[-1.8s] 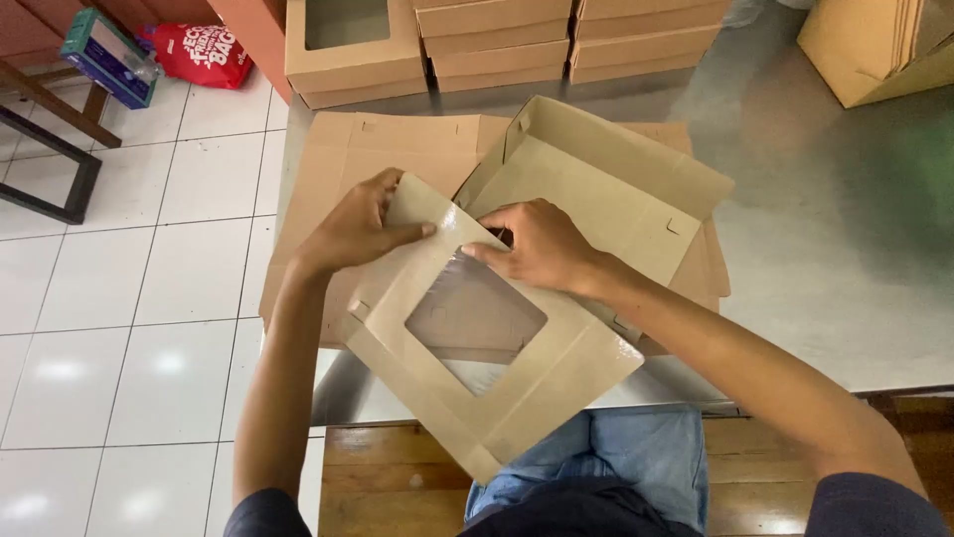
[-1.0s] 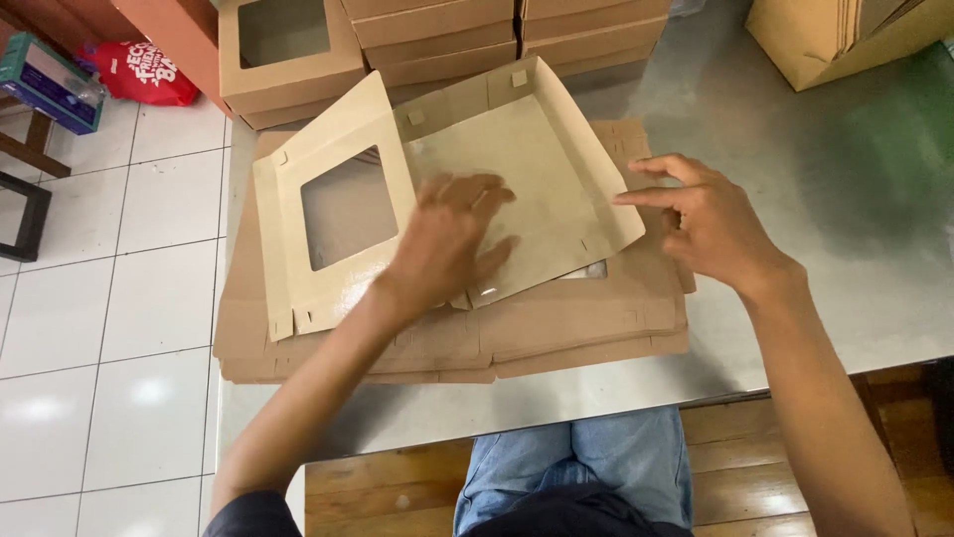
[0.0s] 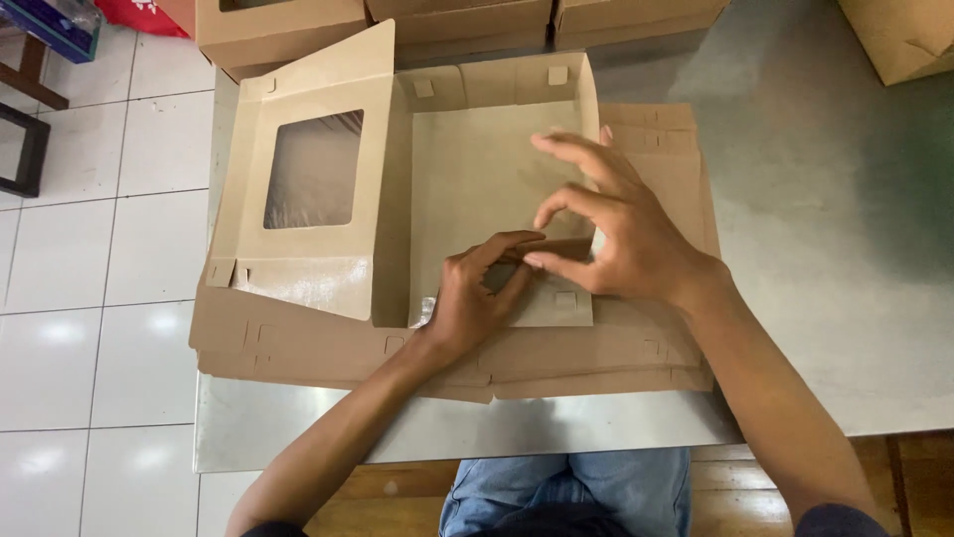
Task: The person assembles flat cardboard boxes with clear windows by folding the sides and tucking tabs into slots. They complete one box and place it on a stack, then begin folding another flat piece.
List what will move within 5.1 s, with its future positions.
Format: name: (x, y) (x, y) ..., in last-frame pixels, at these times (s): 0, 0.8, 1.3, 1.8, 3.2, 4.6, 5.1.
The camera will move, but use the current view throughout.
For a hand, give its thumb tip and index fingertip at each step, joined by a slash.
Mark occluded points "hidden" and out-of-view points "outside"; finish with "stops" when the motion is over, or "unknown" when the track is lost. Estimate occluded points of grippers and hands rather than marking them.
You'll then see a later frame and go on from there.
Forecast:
brown cardboard box with window lid: (400, 194) (371, 177) (366, 176) (365, 178) (359, 191) (348, 201) (364, 214)
left hand: (532, 263)/(539, 238) (511, 241)/(528, 229) (499, 235)/(523, 225) (506, 246)/(527, 229) (517, 271)/(519, 280) (512, 258)/(511, 254) (530, 302)/(539, 300)
right hand: (528, 260)/(548, 235) (555, 257)/(548, 266) (543, 242)/(553, 268) (552, 233)/(563, 257) (518, 293)/(533, 285) (519, 279)/(519, 268) (542, 269)/(536, 272)

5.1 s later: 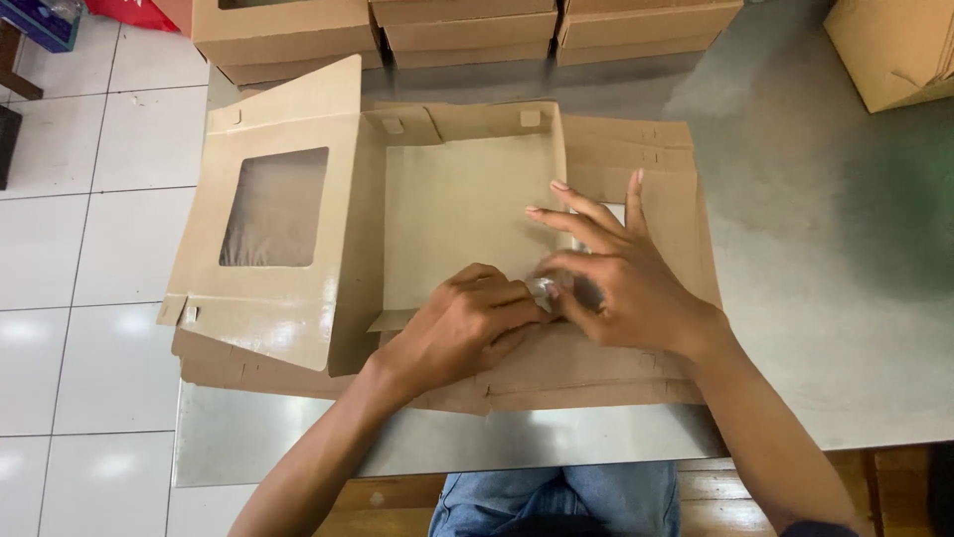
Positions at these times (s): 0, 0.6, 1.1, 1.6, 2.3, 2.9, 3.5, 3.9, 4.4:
brown cardboard box with window lid: (370, 224) (358, 247) (361, 249) (363, 241) (457, 205) (456, 200) (456, 182) (477, 180) (470, 189)
left hand: (537, 318)/(546, 315) (517, 323)/(547, 319) (525, 307)/(537, 319) (523, 310)/(520, 306) (469, 288)/(467, 289) (448, 365)/(467, 318) (458, 268)/(465, 266) (461, 240)/(463, 242) (491, 273)/(493, 270)
right hand: (550, 285)/(543, 287) (556, 298)/(571, 316) (555, 299)/(568, 318) (582, 296)/(609, 319) (604, 290)/(603, 244) (521, 290)/(520, 289) (539, 274)/(537, 276) (567, 257)/(568, 264) (516, 278)/(522, 281)

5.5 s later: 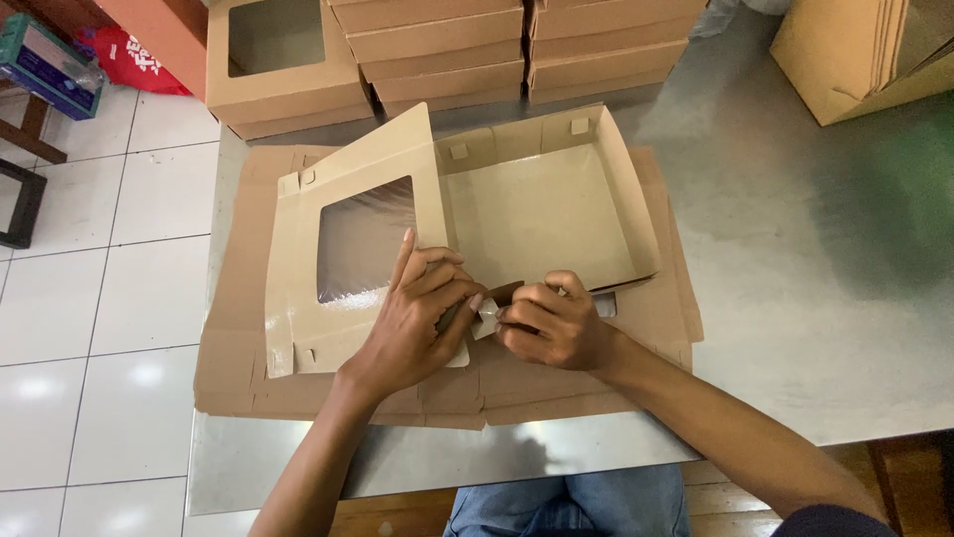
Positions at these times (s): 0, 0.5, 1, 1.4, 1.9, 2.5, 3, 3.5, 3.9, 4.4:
left hand: (480, 300)/(485, 304) (475, 292)/(482, 297) (478, 292)/(482, 295) (475, 288)/(481, 288) (484, 297)/(486, 298) (483, 327)/(487, 296) (482, 342)/(488, 317) (486, 344)/(491, 322) (491, 340)/(496, 320) (489, 321)/(497, 319)
right hand: (499, 318)/(521, 338) (491, 303)/(500, 325) (497, 294)/(503, 312) (501, 309)/(506, 326) (495, 312)/(508, 330) (499, 302)/(501, 321) (493, 308)/(490, 326) (492, 310)/(505, 322) (496, 297)/(509, 308) (501, 302)/(519, 310)

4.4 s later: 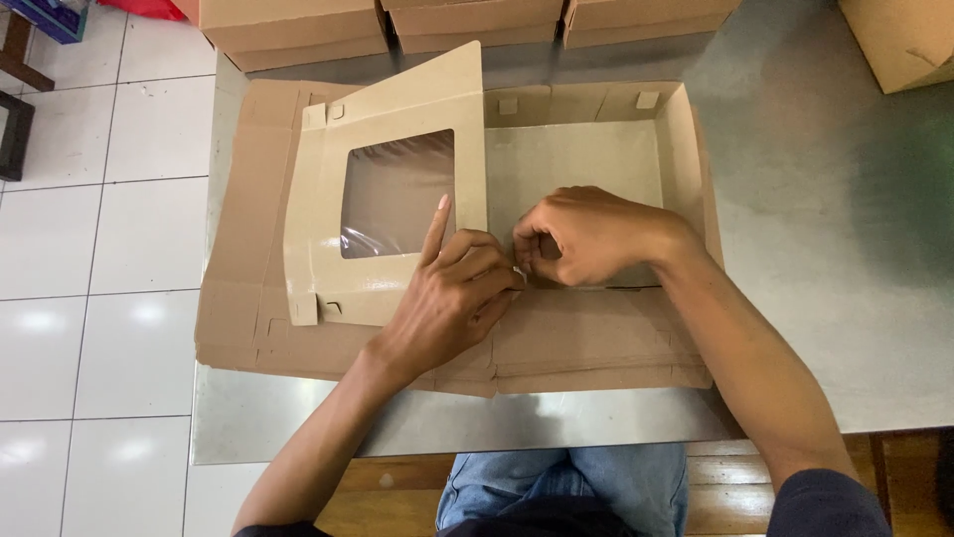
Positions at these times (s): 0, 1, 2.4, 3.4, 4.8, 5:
brown cardboard box with window lid: (492, 191) (492, 188) (547, 260) (563, 209) (571, 197) (573, 197)
left hand: (510, 288)/(519, 287) (499, 295)/(503, 283) (426, 266)/(447, 244) (451, 222)/(404, 169) (462, 239)/(435, 162) (460, 239)/(424, 154)
right hand: (526, 269)/(544, 279) (536, 288)/(550, 305) (646, 331)/(668, 371) (716, 131)/(736, 98) (668, 159)/(718, 106) (668, 162)/(721, 91)

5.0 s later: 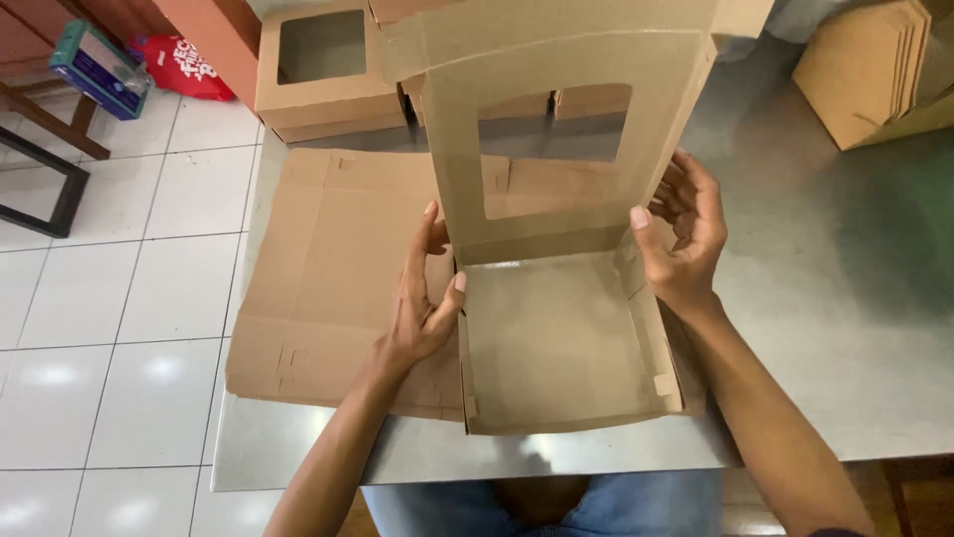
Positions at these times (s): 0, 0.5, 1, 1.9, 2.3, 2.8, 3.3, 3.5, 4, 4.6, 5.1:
brown cardboard box with window lid: (559, 239) (560, 234) (557, 220) (486, 257) (478, 244) (483, 236) (476, 228) (475, 237) stops
left hand: (463, 275)/(433, 205) (483, 276)/(434, 201) (443, 200)/(447, 195) (610, 339)/(561, 291) (586, 306)/(573, 289) (557, 299)/(552, 287) (561, 290)/(557, 287) (563, 291)/(559, 291) (564, 296)/(563, 297) (570, 296)/(569, 288) (572, 297)/(567, 293)
right hand: (637, 208)/(675, 153) (635, 229)/(690, 167) (712, 185)/(713, 177) (591, 250)/(591, 264) (602, 247)/(606, 249) (604, 267)/(610, 263) (615, 276)/(617, 267) (616, 276)/(613, 265) (612, 273)/(604, 265) (598, 275)/(594, 271) (596, 285)/(597, 281)

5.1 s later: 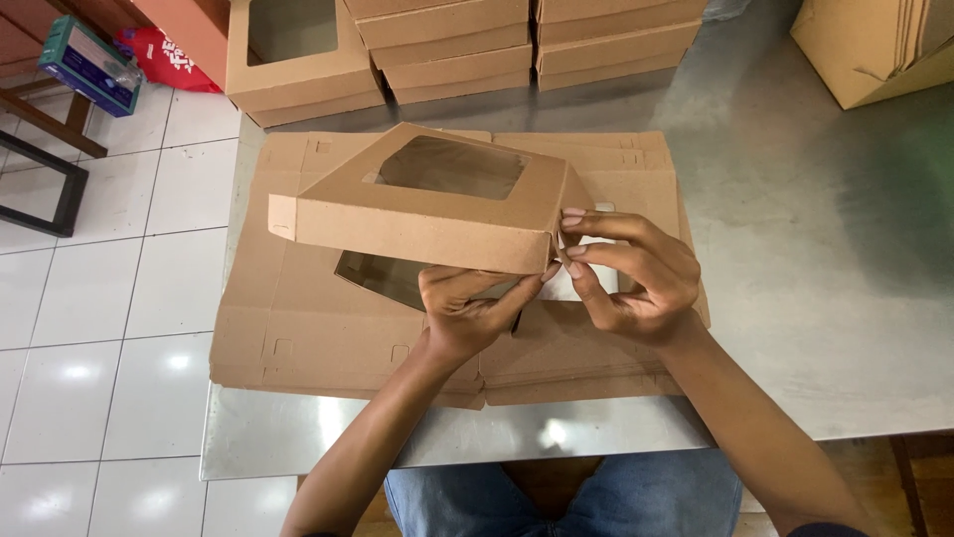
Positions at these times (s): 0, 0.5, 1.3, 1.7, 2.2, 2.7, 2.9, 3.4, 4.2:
brown cardboard box with window lid: (440, 213) (428, 213) (437, 215) (487, 214) (542, 223) (533, 215) (548, 195) (598, 179) (597, 178)
left hand: (546, 270)/(539, 266) (544, 267)/(541, 267) (561, 283)/(552, 267) (570, 299)/(561, 251) (392, 206)/(366, 228) (386, 195)/(390, 168) (420, 188)/(414, 171) (523, 240)/(540, 222) (529, 268)/(529, 262)
right hand: (568, 256)/(568, 251) (558, 254)/(556, 257) (552, 249)/(571, 239) (656, 215)/(669, 214) (710, 166)/(740, 164) (678, 170)/(708, 158) (676, 191)/(708, 202) (573, 271)/(587, 254) (570, 259)/(579, 252)

